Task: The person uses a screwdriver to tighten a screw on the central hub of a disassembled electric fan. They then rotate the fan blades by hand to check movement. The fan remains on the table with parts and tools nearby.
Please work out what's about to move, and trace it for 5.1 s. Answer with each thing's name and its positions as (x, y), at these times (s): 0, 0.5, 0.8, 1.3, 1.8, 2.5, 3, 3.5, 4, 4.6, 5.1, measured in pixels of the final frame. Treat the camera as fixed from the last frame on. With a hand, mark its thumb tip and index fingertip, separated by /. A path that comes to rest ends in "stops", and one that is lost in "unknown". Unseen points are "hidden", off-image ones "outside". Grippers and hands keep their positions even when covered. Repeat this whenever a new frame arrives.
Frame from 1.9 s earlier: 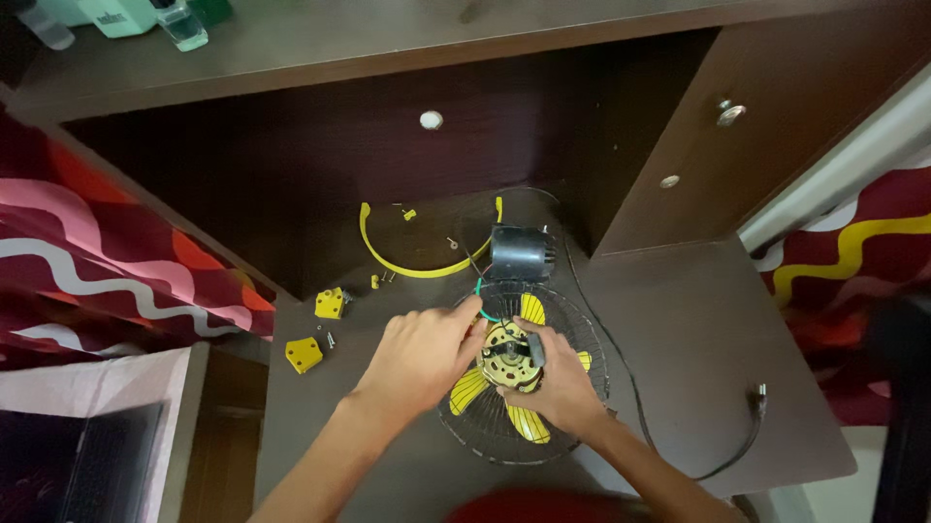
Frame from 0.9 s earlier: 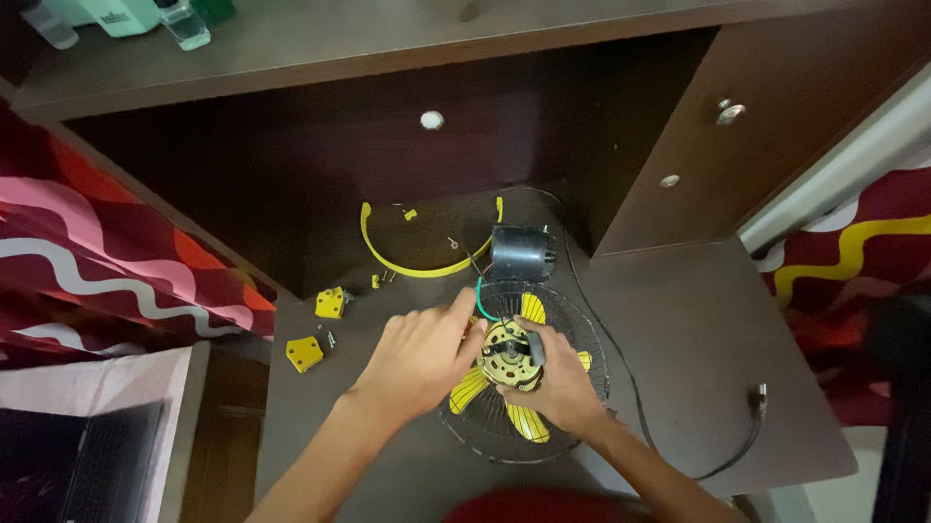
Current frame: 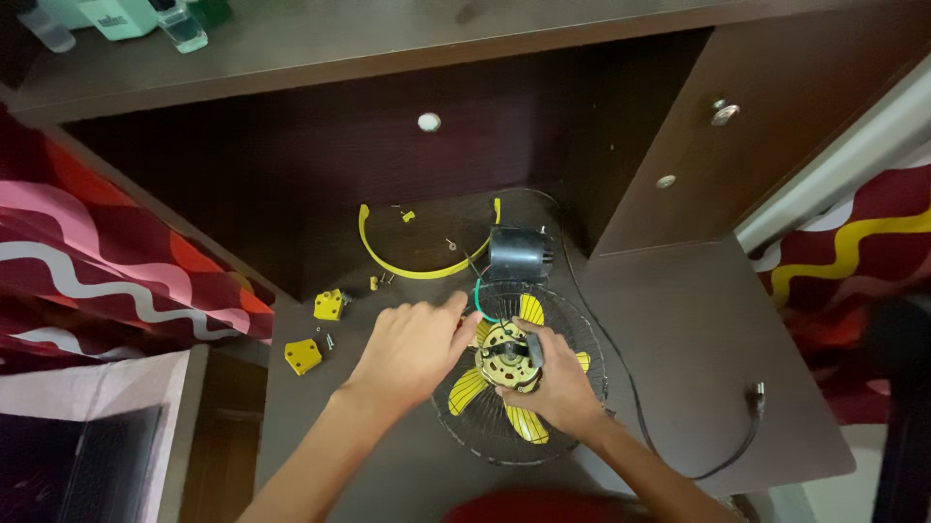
left hand: (477, 318)/(453, 319) (474, 329)/(462, 312) (476, 322)/(462, 306) (470, 328)/(465, 308) (474, 322)/(462, 314) (466, 335)/(465, 317) (484, 319)/(459, 324) (483, 341)/(477, 316) (482, 324)/(469, 315) (477, 340)/(472, 306) (484, 334)/(472, 319)

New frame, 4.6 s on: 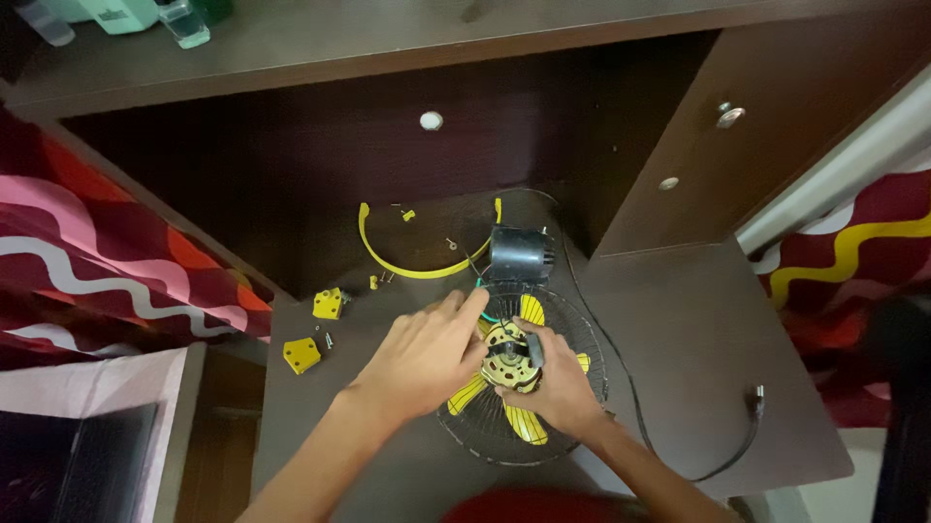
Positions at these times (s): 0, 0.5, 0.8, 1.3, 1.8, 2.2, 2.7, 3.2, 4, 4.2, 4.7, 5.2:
left hand: (478, 340)/(472, 306) (485, 334)/(472, 319) (477, 326)/(463, 312) (469, 346)/(468, 316) (474, 334)/(452, 323) (474, 344)/(476, 319) (484, 341)/(465, 330) (478, 344)/(475, 321) (476, 342)/(474, 309) (480, 328)/(475, 306) (483, 330)/(466, 312) (488, 330)/(476, 319)

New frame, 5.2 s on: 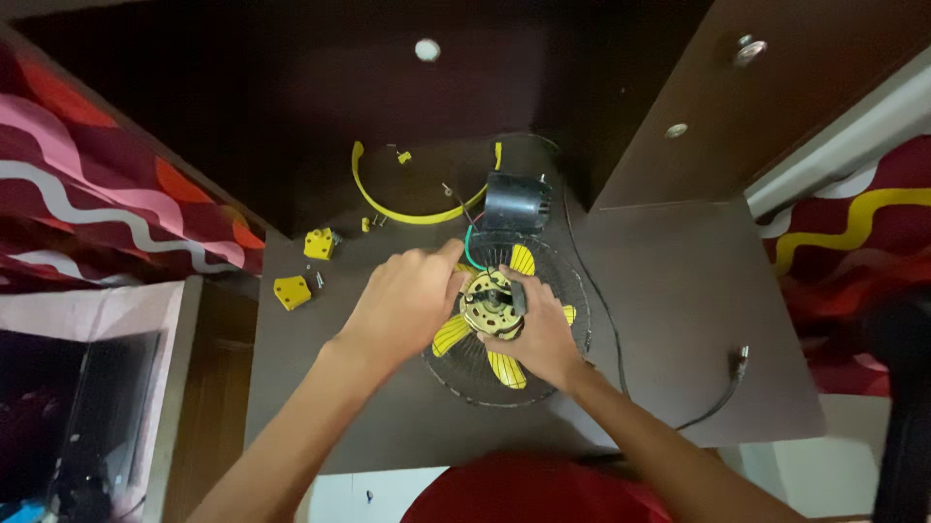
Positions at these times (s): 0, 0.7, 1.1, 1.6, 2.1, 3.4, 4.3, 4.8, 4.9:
left hand: (463, 276)/(452, 265) (459, 276)/(445, 266) (460, 279)/(451, 256) (466, 279)/(441, 264) (469, 272)/(447, 265) (457, 271)/(449, 252) (459, 264)/(433, 260) (463, 272)/(445, 256) (467, 278)/(454, 265)

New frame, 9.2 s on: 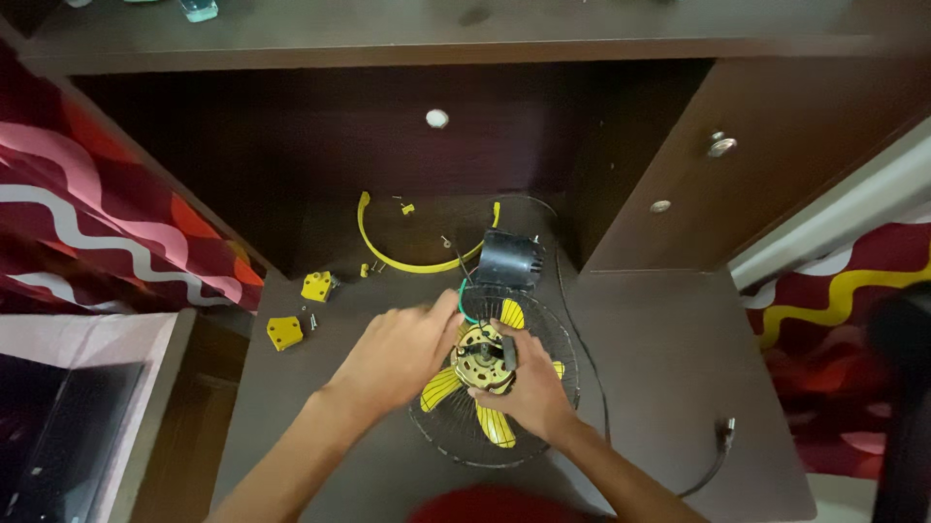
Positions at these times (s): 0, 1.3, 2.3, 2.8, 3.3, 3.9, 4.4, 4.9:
left hand: (458, 323)/(445, 316) (451, 324)/(436, 311) (454, 323)/(438, 311) (451, 322)/(428, 321) (445, 319)/(436, 299) (445, 311)/(418, 322) (446, 329)/(432, 316) (462, 323)/(437, 313)

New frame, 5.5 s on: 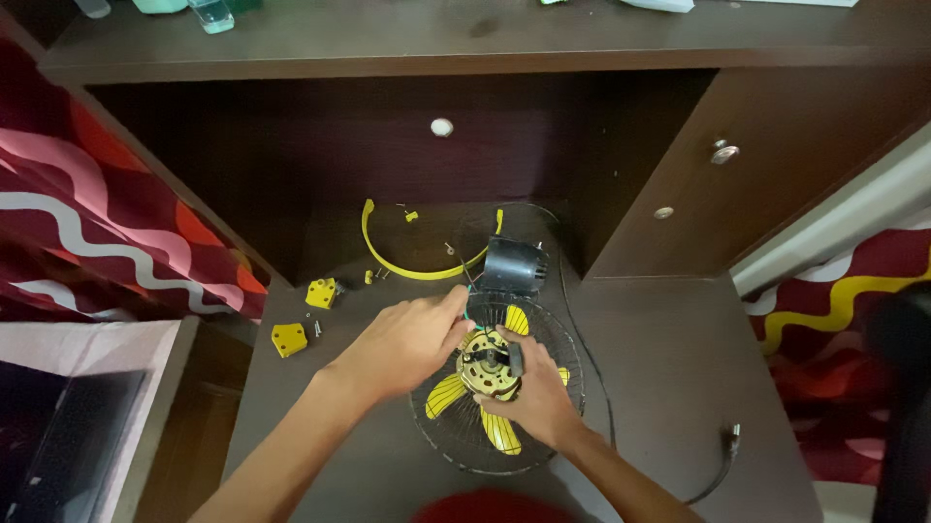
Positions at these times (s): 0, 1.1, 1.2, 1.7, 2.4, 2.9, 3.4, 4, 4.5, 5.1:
red-handled screwdriver: hidden hidden hidden hidden hidden (447, 331) hidden hidden (430, 309) (391, 294)
left hand: (466, 328)/(452, 314) (465, 363)/(470, 302) (464, 360)/(473, 301) (464, 339)/(453, 317) (463, 348)/(472, 314) (464, 332)/(445, 327) (454, 326)/(437, 303) (462, 310)/(432, 311) (458, 302)/(423, 317) (418, 292)/(390, 309)
right hand: (477, 404)/(504, 329) (479, 400)/(506, 328) (481, 402)/(507, 329) (479, 401)/(506, 327) (479, 408)/(503, 326) (480, 375)/(498, 312) (464, 370)/(472, 344) (472, 366)/(475, 352) (469, 362)/(473, 350) (467, 356)/(469, 345)

